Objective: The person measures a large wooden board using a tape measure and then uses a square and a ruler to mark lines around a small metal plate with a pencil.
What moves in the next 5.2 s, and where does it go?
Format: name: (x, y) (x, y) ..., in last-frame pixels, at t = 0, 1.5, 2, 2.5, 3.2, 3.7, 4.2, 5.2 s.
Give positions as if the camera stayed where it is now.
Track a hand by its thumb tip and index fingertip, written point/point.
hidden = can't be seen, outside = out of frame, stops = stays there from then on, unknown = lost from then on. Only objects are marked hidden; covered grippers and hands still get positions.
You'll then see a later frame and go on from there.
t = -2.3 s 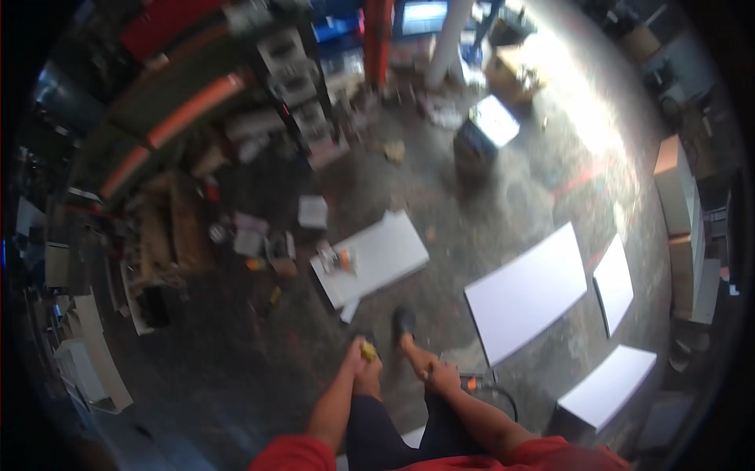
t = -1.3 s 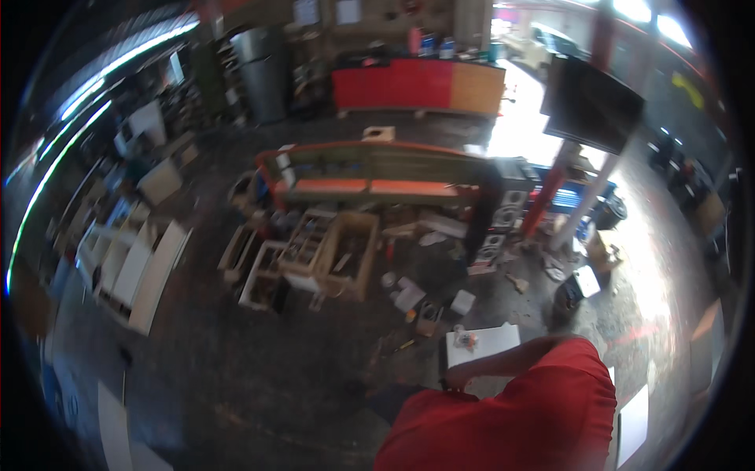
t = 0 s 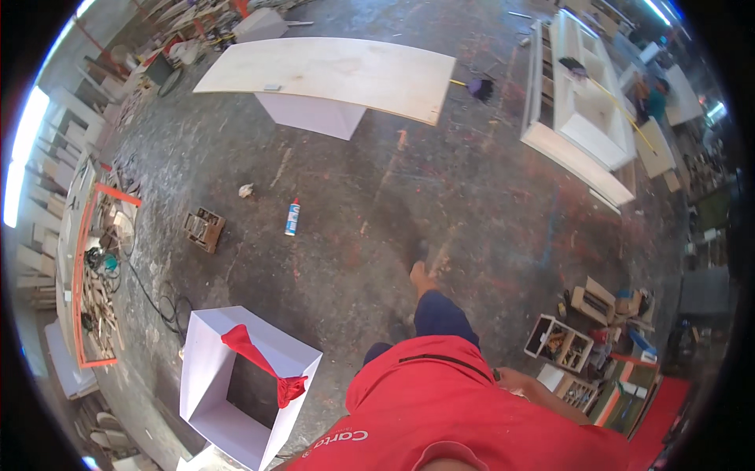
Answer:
yellow tape measure: hidden (249, 73) (205, 101) (243, 96) (261, 98) (245, 92) (246, 92) (241, 106)
green pencil: (498, 374) (269, 62) (363, 71) (286, 98) (319, 112) (316, 109) (316, 106) (307, 127)
left hand: (366, 410)/(369, 406) (250, 76)/(262, 66) (209, 100)/(209, 104) (249, 97)/(248, 101) (261, 98)/(261, 102) (247, 92)/(245, 97) (248, 91)/(246, 96) (243, 104)/(242, 108)
right hand: (482, 387)/(479, 381) (252, 65)/(260, 70) (363, 61)/(366, 64) (287, 88)/(287, 99) (322, 105)/(319, 110) (318, 103)/(315, 107) (318, 101)/(315, 104) (306, 119)/(304, 127)

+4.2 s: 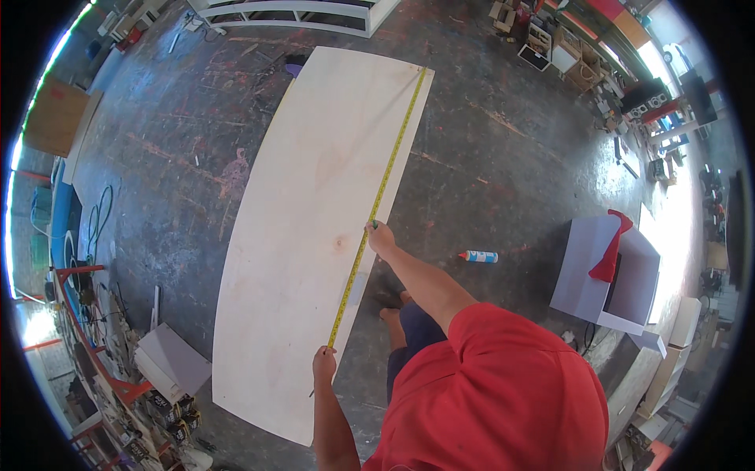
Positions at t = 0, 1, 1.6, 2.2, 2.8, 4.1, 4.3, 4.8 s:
yellow tape measure: (328, 352) (348, 358) (341, 408) (326, 425) stops
green pencil: (374, 225) (399, 239) (448, 343) (446, 369) (453, 365) (459, 376) (459, 376) (445, 377)
left hand: (329, 348)/(334, 351) (349, 354)/(350, 355) (340, 406)/(341, 404) (323, 425)/(324, 423) stops
right hand: (367, 222)/(365, 229) (388, 242)/(393, 246) (439, 348)/(446, 339) (437, 375)/(442, 366) (446, 371)/(451, 365) (450, 380)/(454, 373) (449, 380)/(454, 373) (438, 381)/(443, 373)

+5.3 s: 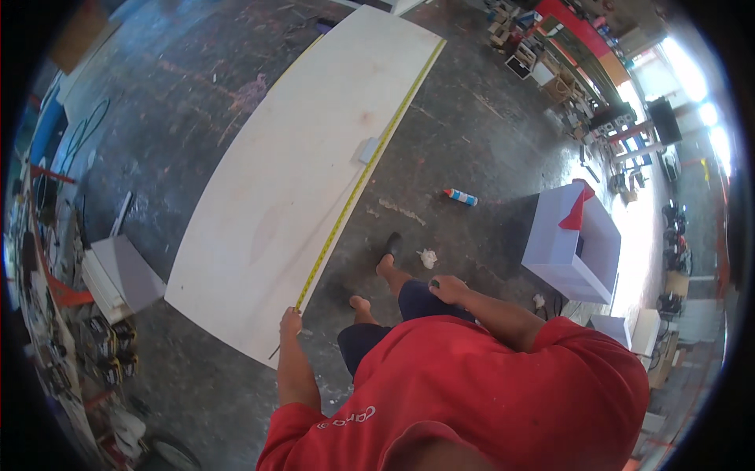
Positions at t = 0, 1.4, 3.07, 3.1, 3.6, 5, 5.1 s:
yellow tape measure: (295, 313) (337, 242) stops
green pencil: (435, 284) (433, 175) (382, 141) (383, 141) stops
left hand: (297, 312)/(297, 311) (341, 240)/(335, 242) stops
right hand: (429, 288)/(432, 282) (427, 176)/(426, 178) (378, 151)/(376, 150) stops

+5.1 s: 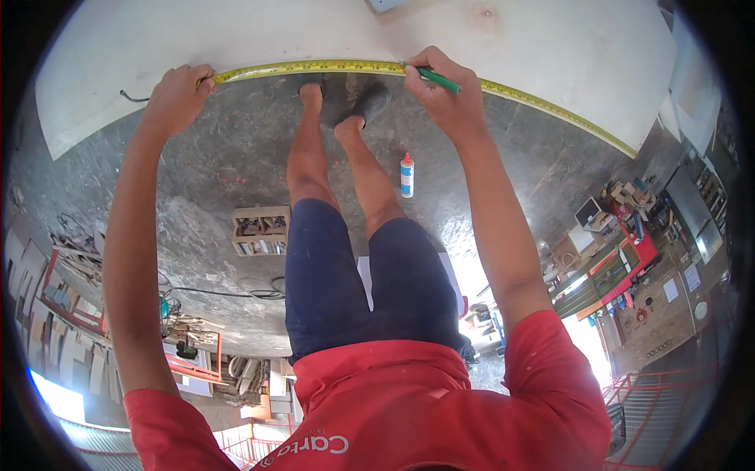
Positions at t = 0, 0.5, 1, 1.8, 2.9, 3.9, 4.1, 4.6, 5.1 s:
yellow tape measure: (204, 82) (199, 87) (224, 129) (294, 154) (288, 119) (232, 69) (233, 67) (270, 12) (273, 4)
green pencil: (434, 78) (450, 97) (502, 127) (429, 176) (403, 155) outside (438, 12) (425, 68) (442, 72)
small gray rectangular plate: (386, 4) (386, 4) (386, 4) (386, 4) (386, 4) (386, 4) outside (388, 44) (404, 47)
left hand: (205, 80)/(203, 83) (205, 83)/(201, 88) (232, 127)/(231, 132) (299, 155)/(297, 157) (297, 121)/(290, 125) (249, 45)/(250, 63) (249, 40)/(251, 58) (284, 10)/(281, 10) outside
right hand: (411, 71)/(413, 66) (431, 88)/(442, 73) (488, 122)/(499, 107) (414, 167)/(422, 154) (384, 134)/(390, 128) outside (436, 14)/outside (411, 72)/(415, 54) (423, 77)/(431, 56)

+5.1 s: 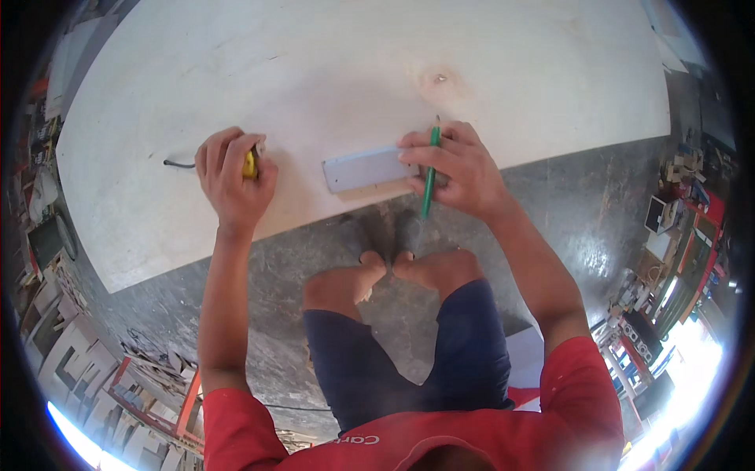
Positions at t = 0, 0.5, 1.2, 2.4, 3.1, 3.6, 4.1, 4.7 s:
yellow tape measure: (249, 164) (246, 148) (262, 137) (247, 136) stops
green pencil: (431, 170) (439, 153) (428, 134) (438, 129) (440, 126) (484, 127) (465, 138) (452, 140)
small gray rectangular plate: (370, 168) (371, 158) (367, 152) (369, 149) (369, 152) (369, 142) stops
left hand: (257, 153)/(256, 138) (268, 144)/(264, 127) (283, 131)/(276, 112) (325, 163)/(330, 154) unknown
right hand: (417, 182)/(409, 160) (415, 168)/(412, 140) (411, 151)/(404, 123) (415, 134)/(417, 121) (415, 134)/(417, 119) (462, 123)/(454, 106) (433, 142)/(436, 136) (427, 145)/(431, 141)

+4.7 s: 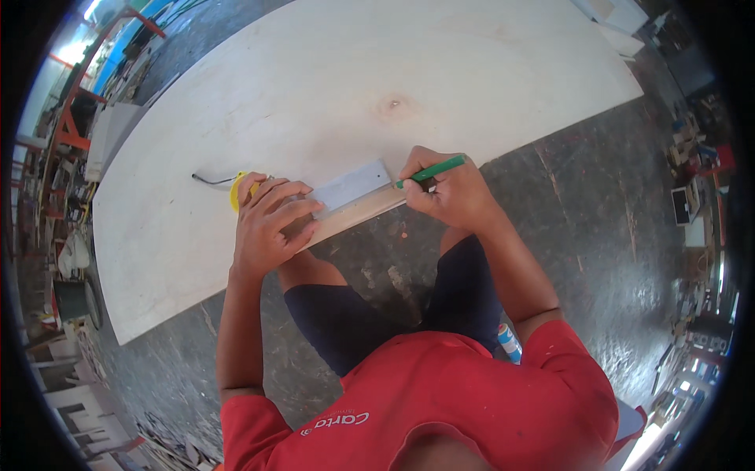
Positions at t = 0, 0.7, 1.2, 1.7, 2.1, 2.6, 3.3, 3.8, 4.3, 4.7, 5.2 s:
green pencil: (431, 172) (430, 172) (396, 213) (372, 218) (369, 219) (367, 217) (416, 162) stops
left hand: (313, 222)/(317, 208) (311, 222)/(315, 205) (304, 222)/(318, 205) (309, 220)/(326, 207) (308, 222)/(327, 205) (308, 218)/(325, 205) (299, 217)/(323, 207) (292, 220)/(321, 205) (293, 220)/(320, 206) (290, 220)/(318, 196) (281, 218)/(302, 186)
right hand: (409, 183)/(412, 178) (411, 185)/(414, 180) (366, 222)/(366, 212) (346, 228)/(346, 218) (344, 227)/(345, 217) (343, 223)/(344, 215) (390, 174)/(385, 156) (394, 176)/(383, 160) (400, 176)/(384, 159) (412, 172)/(388, 154) (393, 183)/(388, 154)

